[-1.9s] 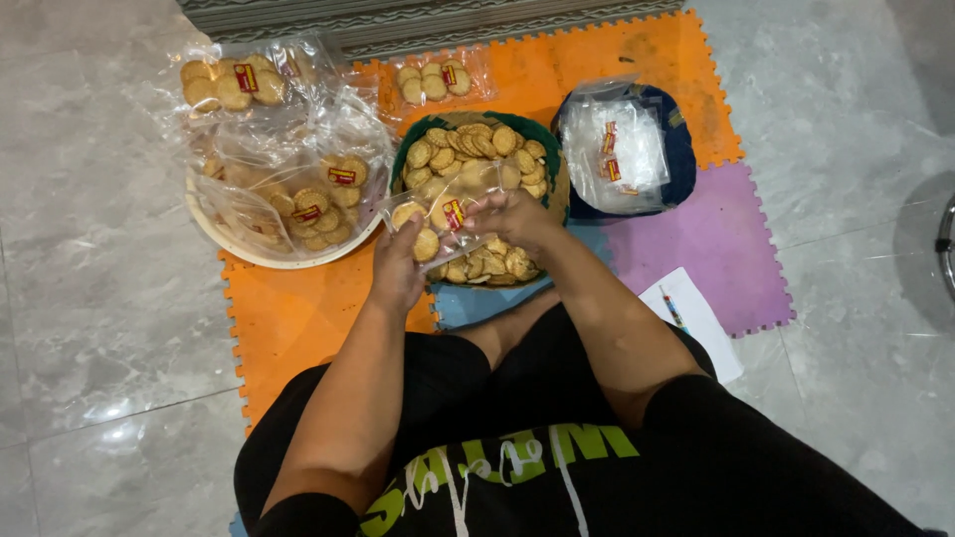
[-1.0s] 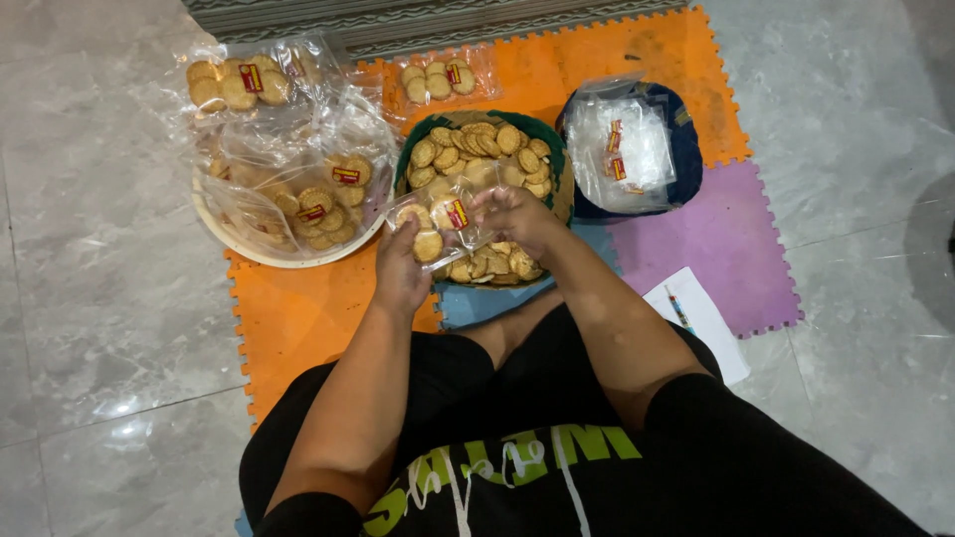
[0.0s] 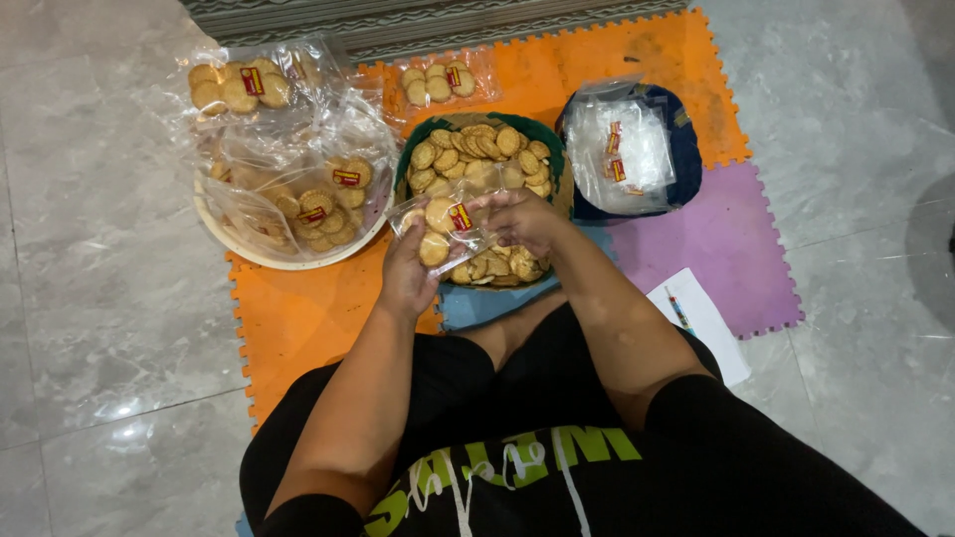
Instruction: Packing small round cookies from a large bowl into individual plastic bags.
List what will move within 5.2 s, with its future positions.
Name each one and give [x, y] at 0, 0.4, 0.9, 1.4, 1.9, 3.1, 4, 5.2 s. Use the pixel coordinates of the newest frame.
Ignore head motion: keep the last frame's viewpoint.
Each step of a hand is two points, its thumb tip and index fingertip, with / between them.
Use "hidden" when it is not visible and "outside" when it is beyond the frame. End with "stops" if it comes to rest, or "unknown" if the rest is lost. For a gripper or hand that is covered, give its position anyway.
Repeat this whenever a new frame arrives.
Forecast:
clear plastic cookie bag with red label: [452, 221] [442, 211] [403, 187] [399, 184] [406, 185] [431, 197] [441, 202] [453, 219]
small round cookie: hidden hidden hidden hidden hidden [522, 163] [524, 166] [486, 219]
left hand: [420, 212]/[428, 205] [420, 219]/[413, 211] [370, 202]/[374, 208] [366, 202]/[372, 209] [377, 204]/[375, 202] [397, 214]/[389, 201] [407, 211]/[399, 205] [435, 224]/[419, 211]
right hand: [484, 226]/[470, 206] [492, 201]/[489, 186] [543, 171]/[541, 165] [475, 226]/[473, 225] [423, 228]/[432, 226] [537, 161]/[538, 151] [534, 166]/[540, 150] [492, 223]/[486, 198]

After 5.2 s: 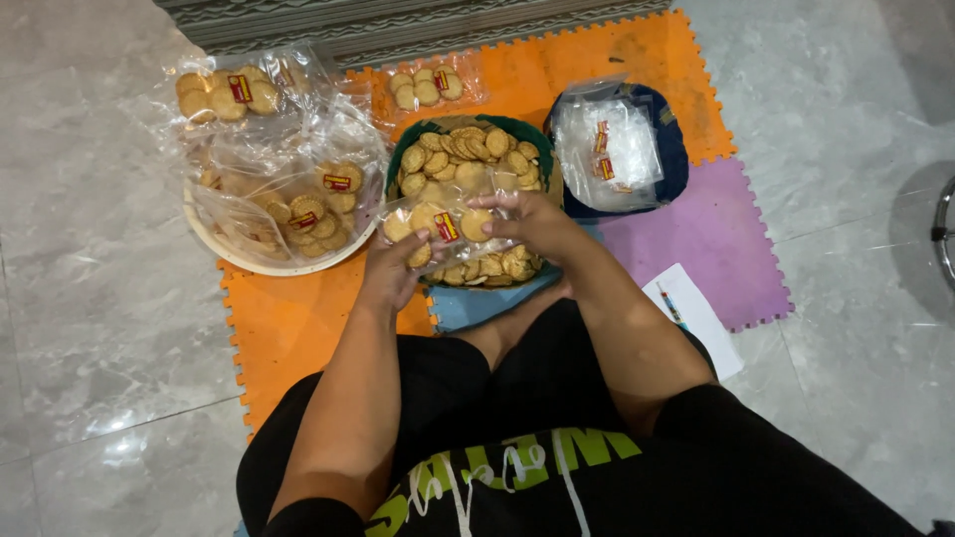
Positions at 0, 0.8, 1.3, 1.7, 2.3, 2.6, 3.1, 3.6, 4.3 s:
clear plastic cookie bag with red label: [445, 225] [450, 223] [450, 226] [452, 228] [454, 231] [449, 232] [405, 199] [397, 195] [416, 194]
small round cookie: [477, 224] [462, 233] [447, 242] [450, 246] [453, 251] [448, 252] [401, 218] [399, 211] [418, 214]
left hand: [426, 230]/[410, 218] [434, 233]/[420, 220] [430, 230]/[417, 217] [432, 232]/[421, 220] [441, 240]/[425, 227] [435, 240]/[420, 226] [374, 217]/[377, 215] [370, 213]/[375, 212] [395, 209]/[381, 206]
right hand: [483, 229]/[476, 203] [487, 230]/[479, 217] [489, 241]/[473, 231] [493, 249]/[469, 225] [497, 253]/[466, 227] [501, 253]/[473, 232] [534, 186]/[528, 171] [465, 219]/[461, 209] [462, 222]/[465, 219]

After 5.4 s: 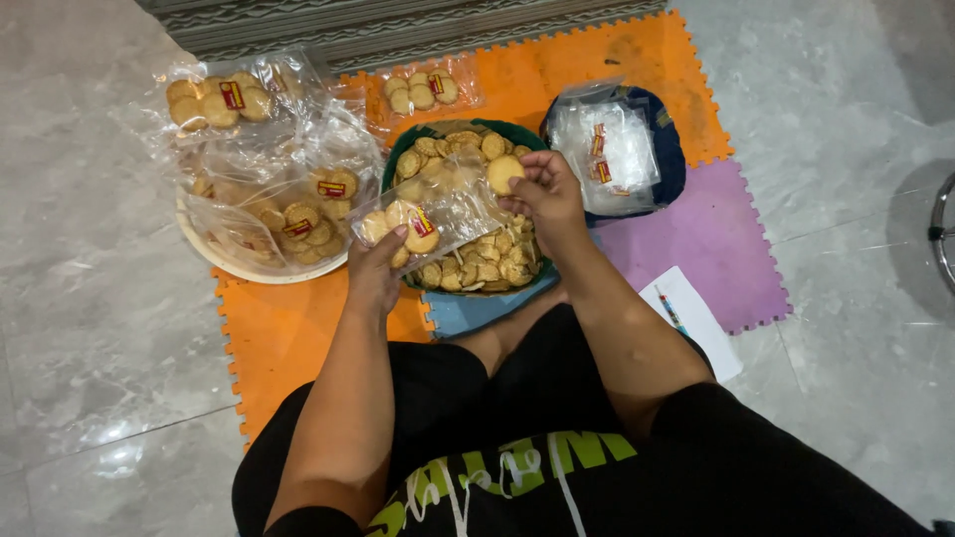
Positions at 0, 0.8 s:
small round cookie: [504, 175] [489, 194]
right hand: [512, 175]/[525, 158] [506, 196]/[508, 178]

